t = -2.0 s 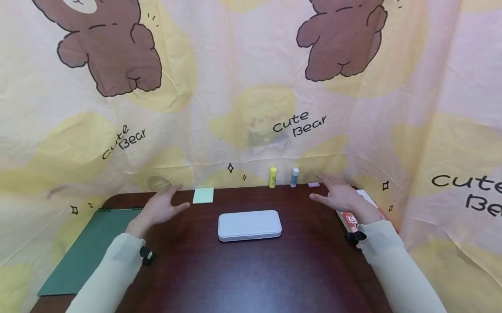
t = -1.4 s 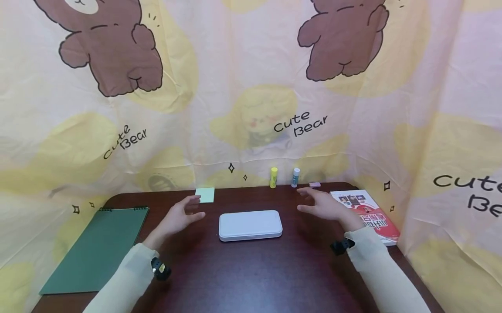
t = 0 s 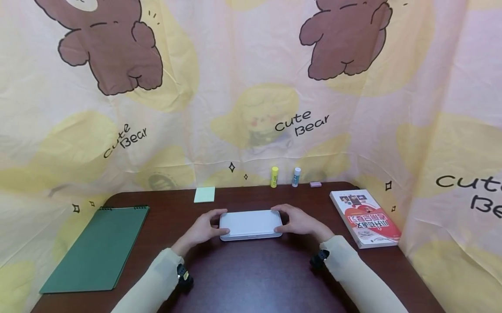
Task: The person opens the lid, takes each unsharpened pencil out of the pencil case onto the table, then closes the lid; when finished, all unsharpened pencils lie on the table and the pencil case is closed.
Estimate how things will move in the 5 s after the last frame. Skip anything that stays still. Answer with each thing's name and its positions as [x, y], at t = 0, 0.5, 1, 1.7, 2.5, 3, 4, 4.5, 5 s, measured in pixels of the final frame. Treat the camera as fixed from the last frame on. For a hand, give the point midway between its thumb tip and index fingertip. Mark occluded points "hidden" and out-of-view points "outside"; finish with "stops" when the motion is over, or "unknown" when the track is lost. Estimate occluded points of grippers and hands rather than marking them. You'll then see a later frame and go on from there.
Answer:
white pencil case: [251, 224] [251, 224] [251, 224] [250, 224] [250, 224] [250, 223] [251, 218] [251, 215] [251, 214]
right hand: [277, 220] [274, 221] [275, 223] [275, 221] [278, 211] [278, 207] [282, 200] [283, 200] [284, 212]

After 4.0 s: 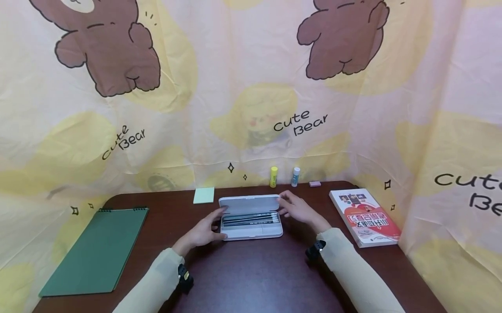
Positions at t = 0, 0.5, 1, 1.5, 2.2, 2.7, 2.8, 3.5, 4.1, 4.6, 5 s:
dark unsharpened pencil: hidden hidden hidden hidden hidden hidden hidden [243, 220] [253, 217] [276, 207] [294, 207]
right hand: [281, 200] [283, 200] [283, 212] [277, 218] [272, 225] [273, 226] [272, 226] [272, 225] [283, 216] [304, 209] [320, 208]

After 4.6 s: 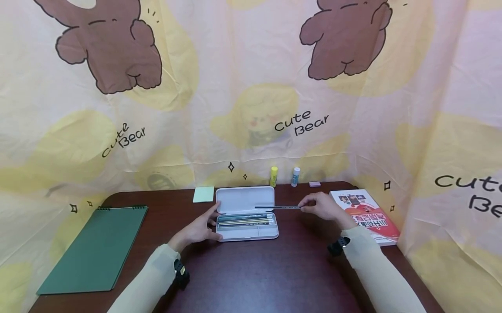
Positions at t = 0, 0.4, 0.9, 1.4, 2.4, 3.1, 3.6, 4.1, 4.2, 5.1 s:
dark unsharpened pencil: [278, 207] [296, 206] [304, 212] stops
right hand: [304, 209] [320, 208] [326, 211] [326, 214] [301, 212] [278, 216] [270, 220] [268, 220] [268, 218] [269, 225]

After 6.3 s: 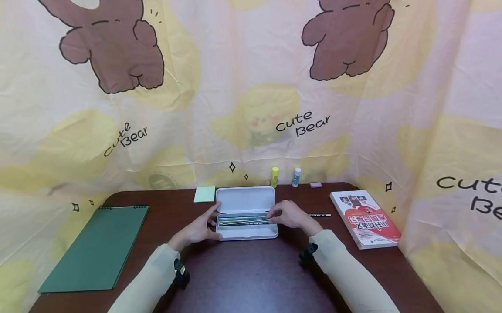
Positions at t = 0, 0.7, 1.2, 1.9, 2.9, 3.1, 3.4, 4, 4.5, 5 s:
dark unsharpened pencil: [247, 218] [274, 214] [294, 212] [303, 218] [309, 221] stops
right hand: [273, 221] [299, 214] [320, 215] [326, 219] [322, 218] [318, 216] [307, 216] [283, 217] [271, 222] [269, 224]

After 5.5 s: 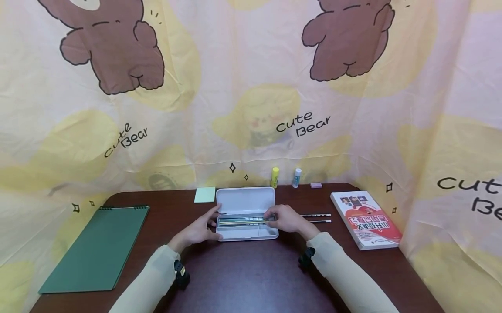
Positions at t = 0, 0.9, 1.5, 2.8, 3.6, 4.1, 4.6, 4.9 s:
teal unsharpened pencil: hidden [245, 218] [245, 219] [279, 216] [305, 219] [302, 219] [310, 221] [310, 221]
right hand: [270, 222] [270, 227] [271, 226] [306, 214] [326, 217] [325, 218] [323, 217] [318, 215]

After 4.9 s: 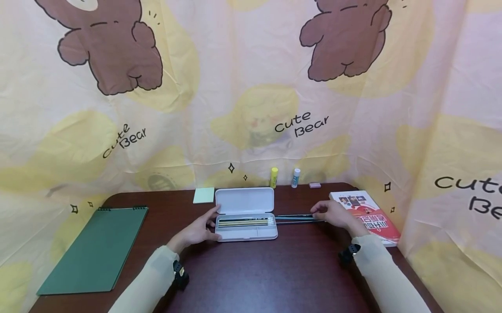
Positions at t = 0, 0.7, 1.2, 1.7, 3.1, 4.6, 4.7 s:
gray unsharpened pencil: hidden hidden hidden hidden [244, 224] [274, 218] [279, 217]
right hand: [317, 215] [294, 212] [277, 219] [270, 224] [270, 226] [302, 217] [306, 217]

